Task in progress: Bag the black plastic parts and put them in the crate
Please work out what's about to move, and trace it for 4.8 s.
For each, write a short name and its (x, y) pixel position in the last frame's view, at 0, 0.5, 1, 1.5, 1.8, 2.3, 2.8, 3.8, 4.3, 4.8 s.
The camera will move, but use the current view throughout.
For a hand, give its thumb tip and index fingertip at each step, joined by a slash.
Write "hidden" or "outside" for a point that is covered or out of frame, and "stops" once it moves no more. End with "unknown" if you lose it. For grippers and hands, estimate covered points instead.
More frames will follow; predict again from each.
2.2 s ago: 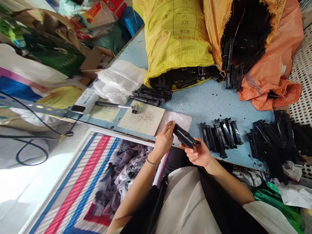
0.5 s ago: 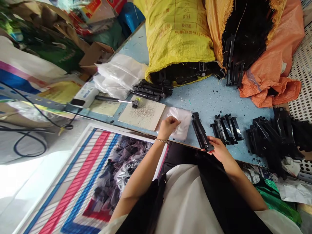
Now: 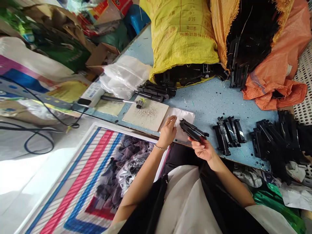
black plastic parts: (193, 132) (195, 134) (197, 131) (146, 174) (141, 170) hidden hidden hidden hidden hidden
clear plastic bag: (179, 124) (182, 122) (196, 128) (147, 173) (141, 172) hidden hidden hidden hidden hidden
black plastic parts: (221, 139) (221, 139) (221, 139) (222, 136) (213, 139) (207, 133) (195, 139) (193, 139) (196, 140) (202, 136)
clear plastic bag: hidden hidden (177, 124) (177, 124) (177, 124) (180, 123) (180, 122) (182, 129) (192, 133) (200, 131)
left hand: (175, 127)/(179, 118) (175, 137)/(184, 128) (191, 149)/(202, 138) (152, 175)/(154, 173) unknown
right hand: (197, 135)/(189, 140) (199, 143)/(197, 144) (199, 139)/(198, 142) (223, 140)/(225, 134) (219, 136)/(217, 127) (216, 138)/(215, 138) (202, 139)/(200, 144) (197, 138)/(197, 146) unknown

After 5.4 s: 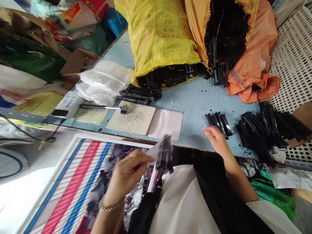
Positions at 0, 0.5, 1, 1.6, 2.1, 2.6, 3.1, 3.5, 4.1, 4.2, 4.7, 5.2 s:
black plastic parts: (164, 154) (129, 190) hidden hidden hidden hidden hidden hidden hidden hidden hidden hidden
clear plastic bag: (161, 153) (129, 190) hidden hidden hidden hidden hidden hidden hidden hidden hidden hidden
black plastic parts: (214, 124) (214, 124) (210, 127) (203, 129) (182, 129) (178, 125) (136, 183) hidden hidden hidden hidden hidden
clear plastic bag: (166, 124) (166, 124) (166, 124) (170, 124) (169, 122) (179, 123) (139, 182) (137, 188) hidden hidden hidden hidden
black plastic parts: (225, 124) (225, 124) (225, 124) (225, 124) (225, 124) (225, 124) (224, 125) (217, 124) (198, 125) (195, 125) (187, 127) (186, 127)
right hand: (205, 132)/(202, 131) (218, 127)/(220, 123) (217, 133)/(218, 127) (208, 136)/(207, 137) (189, 134)/(182, 135) (185, 133)/(185, 132) (226, 128)/(228, 123) (220, 131)/(219, 128) (202, 133)/(201, 133) (200, 132)/(198, 134) (194, 134)/(191, 133) (192, 134)/(187, 134)

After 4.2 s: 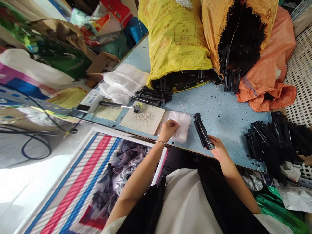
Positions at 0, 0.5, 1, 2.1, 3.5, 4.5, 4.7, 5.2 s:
black plastic parts: (203, 131) (195, 132) (193, 132) (193, 136) (132, 175) hidden hidden hidden
clear plastic bag: (177, 126) (176, 126) (177, 124) (176, 127) (135, 172) hidden hidden hidden
black plastic parts: hidden hidden hidden hidden hidden (215, 90) (223, 97) (203, 129)
left hand: (179, 125)/(176, 126) (180, 126)/(175, 125) (169, 130)/(175, 128) (168, 127)/(171, 120) (143, 166)/(144, 165) (196, 100)/(201, 93) (192, 96)/(195, 84) (213, 129)/(209, 122)
right hand: (206, 139)/(204, 140) (200, 139)/(197, 138) (197, 139)/(193, 138) (196, 141)/(189, 141) (193, 131)/(192, 125) (220, 98)/(221, 95) (231, 104)/(235, 102) (215, 138)/(211, 138)

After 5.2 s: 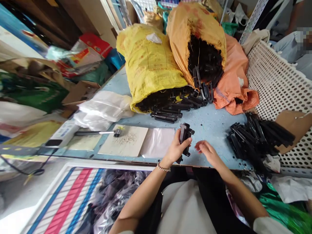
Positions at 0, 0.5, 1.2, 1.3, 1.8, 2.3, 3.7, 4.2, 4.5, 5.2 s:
black plastic parts: (184, 140) (188, 142) (188, 143) (186, 143) (179, 145) (184, 142) (193, 147) stops
black plastic parts: hidden hidden hidden hidden hidden hidden (173, 135) (162, 123) (160, 120) (181, 143)
left hand: (191, 138)/(188, 133) (191, 148)/(186, 138) (190, 149)/(184, 139) (190, 150)/(183, 138) (183, 142)/(178, 135) (183, 136)/(183, 139) (183, 131)/(188, 133) (174, 129)/(176, 128) (176, 131)/(174, 127) (184, 137)/(182, 134)
right hand: (197, 147)/(195, 147) (197, 135)/(196, 146) (195, 134)/(195, 148) (194, 135)/(193, 150) (187, 141)/(189, 149) (185, 139)/(190, 145) (186, 159)/(188, 150) (180, 142)/(186, 151) (181, 142)/(184, 152) (189, 116)/(188, 117)

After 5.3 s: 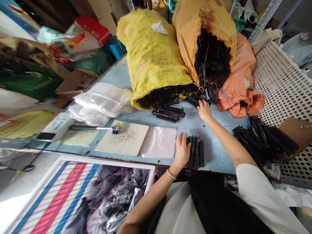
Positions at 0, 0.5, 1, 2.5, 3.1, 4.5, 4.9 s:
black plastic parts: (195, 100) (183, 131) (191, 153) (199, 147) stops
black plastic parts: hidden hidden hidden (189, 142) (180, 148) hidden (189, 147)
black plastic parts: hidden (166, 117) (166, 117) (166, 117) (166, 117) (184, 147) (175, 148)
left hand: (190, 142)/(187, 136) (185, 130)/(186, 123) (194, 141)/(195, 146) (194, 137)/(193, 136) (184, 141)/(181, 136) (184, 141)/(183, 136) (176, 142)/(177, 142)
right hand: (198, 108)/(197, 105) (192, 135)/(191, 141) (194, 136)/(194, 134) (198, 137)/(198, 136) (183, 165)/(186, 167) (190, 146)/(191, 150) (180, 165)/(184, 164)

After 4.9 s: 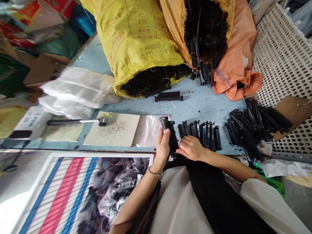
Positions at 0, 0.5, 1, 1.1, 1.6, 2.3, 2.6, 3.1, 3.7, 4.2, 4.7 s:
black plastic parts: (216, 137) (213, 127) stops
black plastic parts: (207, 135) (204, 128) stops
black plastic parts: (170, 135) (168, 137) (173, 132) (183, 127) (180, 129) (176, 130) (173, 132) (168, 139) (172, 134) (165, 139) (162, 137)
clear plastic bag: (148, 131) (148, 131) (148, 131) (148, 131) (151, 132) (151, 133) (147, 134) (148, 131) (149, 133) (143, 133) (138, 138)
left hand: (169, 128)/(171, 129) (163, 130)/(169, 130) (162, 137)/(164, 130) (165, 135)/(166, 132) (159, 132)/(157, 133) (157, 130)/(152, 129) (156, 131)/(151, 128) (152, 132)/(152, 130) (143, 134)/(151, 133) (141, 134)/(146, 123) (154, 162)/(156, 151)
right hand: (176, 151)/(181, 150) (188, 133)/(188, 123) (181, 147)/(180, 139) (187, 140)/(185, 136) (187, 138)/(183, 141) (183, 138)/(180, 142) (180, 138)/(176, 143) (175, 141)/(166, 148) (179, 138)/(169, 143) (173, 139)/(161, 148) (168, 141)/(164, 150)

